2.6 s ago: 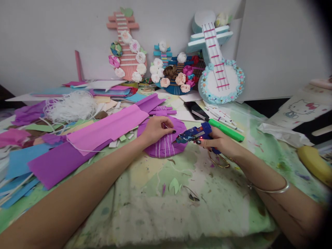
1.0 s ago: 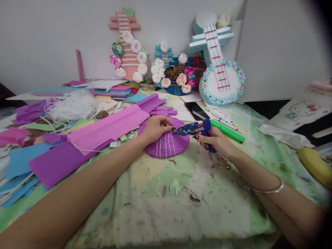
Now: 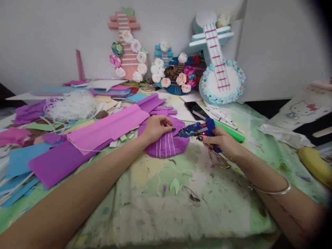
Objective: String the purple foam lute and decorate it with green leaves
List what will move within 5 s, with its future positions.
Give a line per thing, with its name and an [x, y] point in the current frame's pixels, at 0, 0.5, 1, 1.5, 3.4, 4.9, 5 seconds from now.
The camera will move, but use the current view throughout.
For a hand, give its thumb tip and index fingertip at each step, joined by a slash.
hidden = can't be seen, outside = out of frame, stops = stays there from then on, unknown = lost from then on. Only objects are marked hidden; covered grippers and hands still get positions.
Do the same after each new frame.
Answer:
blue hot glue gun: [201, 129] [197, 130] [197, 130] [198, 130] [207, 126] [199, 129] [199, 129]
left hand: [174, 129]/[172, 126] [174, 128]/[172, 126] [174, 128]/[172, 126] [174, 132]/[173, 125] [178, 117]/[184, 98] [170, 128]/[174, 128] [170, 127]/[174, 128]

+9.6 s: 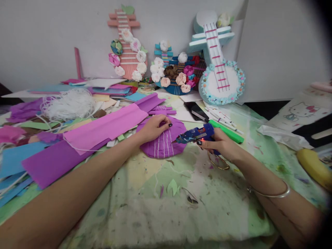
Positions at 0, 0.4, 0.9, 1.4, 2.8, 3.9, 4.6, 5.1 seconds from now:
blue hot glue gun: [199, 134] [199, 134] [200, 134] [200, 133] [220, 117] [223, 118] [225, 116] [225, 116]
left hand: [170, 124]/[169, 126] [170, 124]/[169, 126] [170, 124]/[169, 126] [170, 124]/[169, 126] [162, 134]/[161, 134] [156, 119]/[153, 121] [152, 155]/[156, 145] [157, 156]/[161, 158]
right hand: [196, 143]/[199, 145] [196, 143]/[199, 144] [196, 142]/[200, 144] [197, 141]/[201, 144] [213, 120]/[210, 126] [215, 120]/[210, 126] stops

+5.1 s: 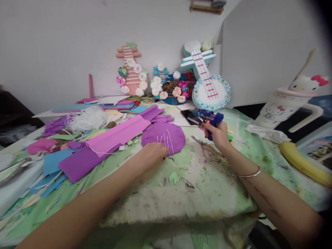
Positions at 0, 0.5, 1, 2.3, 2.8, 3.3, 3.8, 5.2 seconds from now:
blue hot glue gun: [210, 119] [210, 119] [211, 118] [211, 118] [212, 118] [212, 118] [212, 118] [244, 135]
left hand: [160, 155]/[163, 157] [160, 133]/[163, 135] [160, 135]/[157, 132] [166, 143]/[165, 144] [145, 117]/[143, 120] [164, 155]/[159, 149] [160, 154]/[160, 158] [129, 124]/[127, 124]
right hand: [203, 122]/[202, 128] [204, 122]/[203, 127] [204, 122]/[203, 127] [204, 122]/[203, 127] [205, 121]/[204, 127] [205, 122]/[203, 127] [205, 122]/[204, 127] [248, 144]/[248, 141]

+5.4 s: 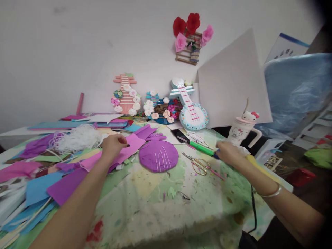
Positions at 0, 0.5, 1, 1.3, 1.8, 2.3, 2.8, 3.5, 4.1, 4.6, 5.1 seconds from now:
purple foam lute with white strings: [158, 153] [158, 153] [165, 143] [171, 125] [178, 121] [179, 121] [187, 120] [187, 122] [188, 124] [177, 129] [163, 136]
blue hot glue gun: [218, 154] [225, 157] stops
left hand: [128, 144]/[126, 143] [126, 141]/[128, 138] [128, 140]/[128, 140] [130, 139]/[130, 138] [145, 144]/[145, 142] [184, 166]/[186, 174] [184, 211]/[185, 209] [96, 197]/[109, 191] [149, 203]/[152, 179] [168, 160]/[166, 140] [157, 145]/[156, 140]
right hand: [216, 154]/[214, 151] [172, 143]/[174, 145] [178, 139]/[181, 139] [186, 132]/[187, 131] [193, 128]/[194, 129] [197, 129]/[196, 130] [202, 128]/[202, 130] [202, 128]/[201, 130] [200, 128]/[201, 131] [188, 135]/[189, 134] [182, 140]/[180, 131]

